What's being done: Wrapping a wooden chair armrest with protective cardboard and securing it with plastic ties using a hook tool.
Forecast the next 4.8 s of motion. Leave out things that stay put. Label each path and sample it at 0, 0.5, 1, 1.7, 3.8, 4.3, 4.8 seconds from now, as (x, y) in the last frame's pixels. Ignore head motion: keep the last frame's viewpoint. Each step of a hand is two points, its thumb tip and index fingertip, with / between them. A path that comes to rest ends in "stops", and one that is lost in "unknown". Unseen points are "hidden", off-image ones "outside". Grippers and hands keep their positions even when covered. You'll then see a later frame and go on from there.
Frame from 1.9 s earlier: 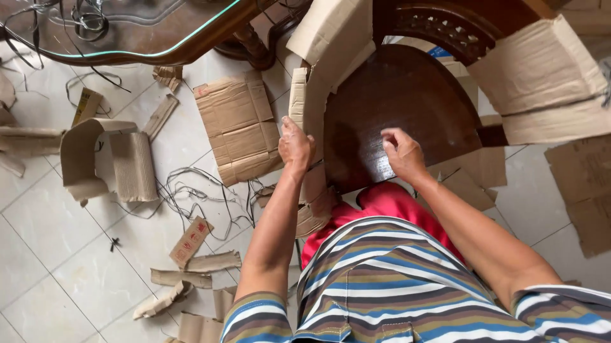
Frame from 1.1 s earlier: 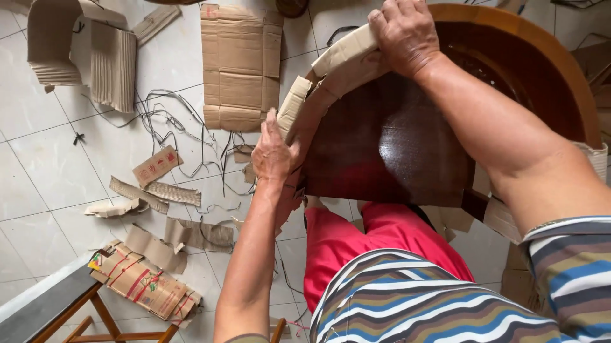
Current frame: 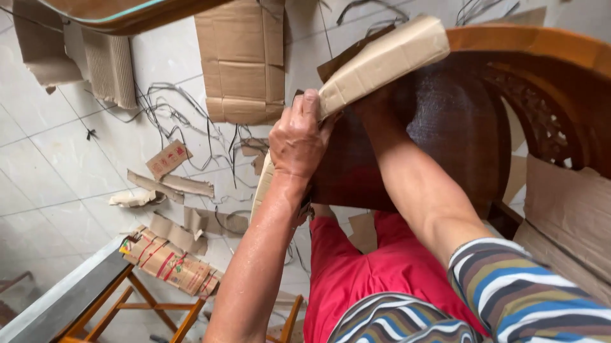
folded cardboard padding sheet: (380, 65) (371, 67) (370, 72) (376, 92) stops
gray plastic tie: hidden hidden hidden hidden hidden outside (606, 271)
left hand: (338, 115)/(312, 95) (342, 119)/(312, 101) (332, 117)/(307, 94) (349, 113)/(315, 75) outside/(607, 124) outside (532, 299)/(505, 259)
right hand: (377, 90)/(376, 87) (392, 98)/(364, 96) (381, 121)/(380, 117) (447, 274)/(442, 268) unknown

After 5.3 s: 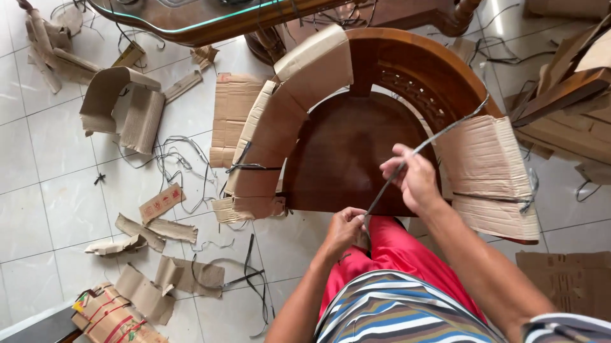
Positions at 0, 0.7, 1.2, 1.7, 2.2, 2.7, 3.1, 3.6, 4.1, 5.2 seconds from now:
folded cardboard padding sheet: (315, 67) (317, 57) (315, 59) (315, 48) (318, 46) (316, 44) (318, 46) (319, 47) (320, 56) (308, 66)
gray plastic tie: (412, 154) (365, 139) (355, 156) (344, 149) (353, 172) (349, 167) (328, 126) (312, 48) (319, 60) (345, 79)
left hand: (364, 217)/(369, 212) (303, 87)/(288, 59) (304, 70)/(292, 67) (304, 66)/(290, 62) (307, 62)/(290, 60) (305, 55)/(293, 54) (305, 60)/(294, 45) (320, 73)/(299, 50) (323, 65)/(302, 57) (298, 61)/(293, 73)
right hand: (407, 151)/(395, 148) (379, 159)/(371, 158) (347, 130)/(346, 126) (337, 106)/(346, 106) (393, 205)/(406, 205) (389, 187)/(382, 192) (365, 136)/(363, 140) (312, 47)/(314, 47) (318, 32)/(336, 46) (327, 76)/(335, 83)

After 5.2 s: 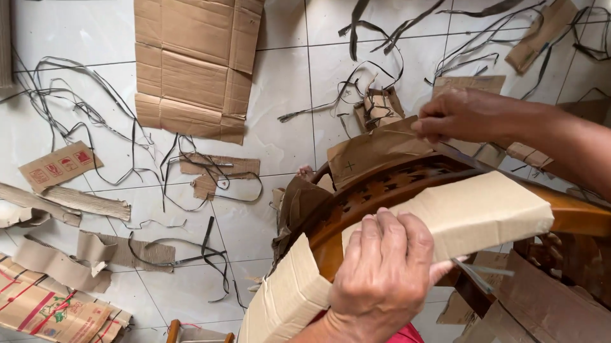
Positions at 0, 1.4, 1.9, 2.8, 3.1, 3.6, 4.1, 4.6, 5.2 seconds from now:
folded cardboard padding sheet: (453, 219) (414, 207) (411, 205) (463, 236) (476, 227) (471, 210) (484, 214) (500, 232) (488, 217)
gray plastic tie: (456, 155) (340, 131) (326, 125) (574, 220) (554, 266) (483, 246) (501, 248) (512, 289) (472, 225)
left hand: (467, 266)/(404, 218) (405, 218)/(400, 214) (405, 220)/(398, 212) (447, 245)/(424, 201) (434, 234)/(450, 202) (415, 213)/(443, 188) (443, 222)/(462, 204) (459, 253)/(456, 250) (466, 239)/(441, 230)
right hand: (416, 126)/(428, 144) (346, 158)/(343, 148) (348, 136)/(339, 139) (470, 242)/(448, 235) (487, 283)/(477, 258) (431, 232)/(449, 230) (468, 257)/(455, 261) (492, 341)/outside (491, 282)/(519, 256)

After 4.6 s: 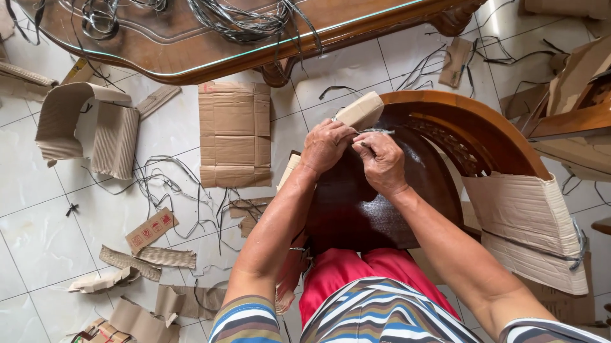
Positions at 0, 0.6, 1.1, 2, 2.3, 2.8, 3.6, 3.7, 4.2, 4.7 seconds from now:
gray plastic tie: (368, 133) (346, 116) (341, 117) (348, 146) (343, 127) (350, 127) (352, 129) (355, 121) (347, 111) (337, 104)
left hand: (354, 136)/(353, 136) (353, 128)/(351, 136) (347, 133)/(348, 140) (347, 134)/(338, 138) (353, 137)/(350, 151) (332, 106)/(337, 123) (350, 124)/(353, 118) (355, 124)/(355, 123) (352, 124)/(351, 121) (347, 113)/(343, 104)
right hand: (352, 143)/(355, 148) (358, 133)/(356, 114) (357, 137)/(349, 127) (353, 133)/(347, 144) (353, 129)/(348, 139) (367, 129)/(363, 144) (375, 117)/(371, 141) (367, 110)/(365, 134) (356, 112)/(353, 119) (346, 120)/(348, 114)

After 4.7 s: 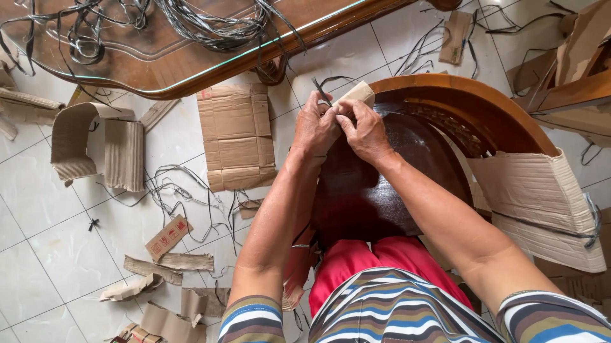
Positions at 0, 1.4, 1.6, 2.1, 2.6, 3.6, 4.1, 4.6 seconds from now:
gray plastic tie: (327, 101) (329, 113) (329, 112) (334, 119) (341, 121) stops
left hand: (337, 110)/(333, 101) (327, 117)/(322, 125) (333, 121)/(334, 123) (317, 116)/(315, 116) (305, 168)/(277, 147) (296, 199)/(270, 184) (288, 210)/(256, 204) (297, 215)/(272, 215)
right hand: (338, 116)/(339, 111) (335, 119)/(334, 120) (335, 119)/(334, 119) (347, 120)/(353, 129) (393, 178)/(394, 180) (419, 244)/(417, 244) (476, 285)/(471, 285) (463, 264)/(458, 262)

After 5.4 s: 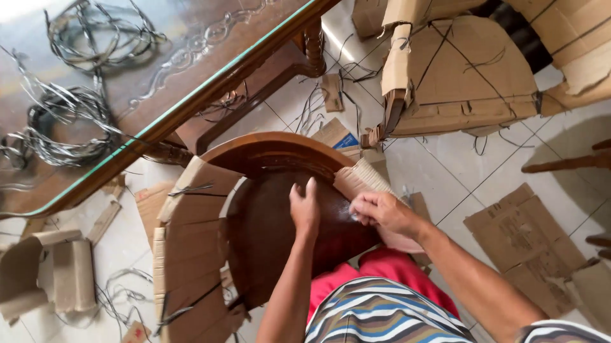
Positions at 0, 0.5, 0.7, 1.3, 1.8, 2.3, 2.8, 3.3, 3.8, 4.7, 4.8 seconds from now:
gray plastic tie: hidden hidden hidden outside (320, 138) (344, 229) (330, 238) (272, 250) (282, 300) (274, 278) (269, 272)
left hand: (311, 183)/(293, 186) (337, 158)/(309, 163) (336, 155)/(313, 164) (336, 158)/(313, 167) (334, 149)/(314, 164) (319, 270)/(327, 267) (303, 334)/(303, 323) outside outside (255, 312)/(260, 303) (253, 306)/(258, 297)
right hand: (355, 201)/(354, 213) (406, 20)/(402, 24) outside outside (366, 176)/(364, 179) (345, 278)/(335, 271) (313, 254)/(318, 239) (285, 278)/(281, 277) (281, 266)/(286, 264) (257, 244)/(247, 225) (246, 233)/(236, 218)

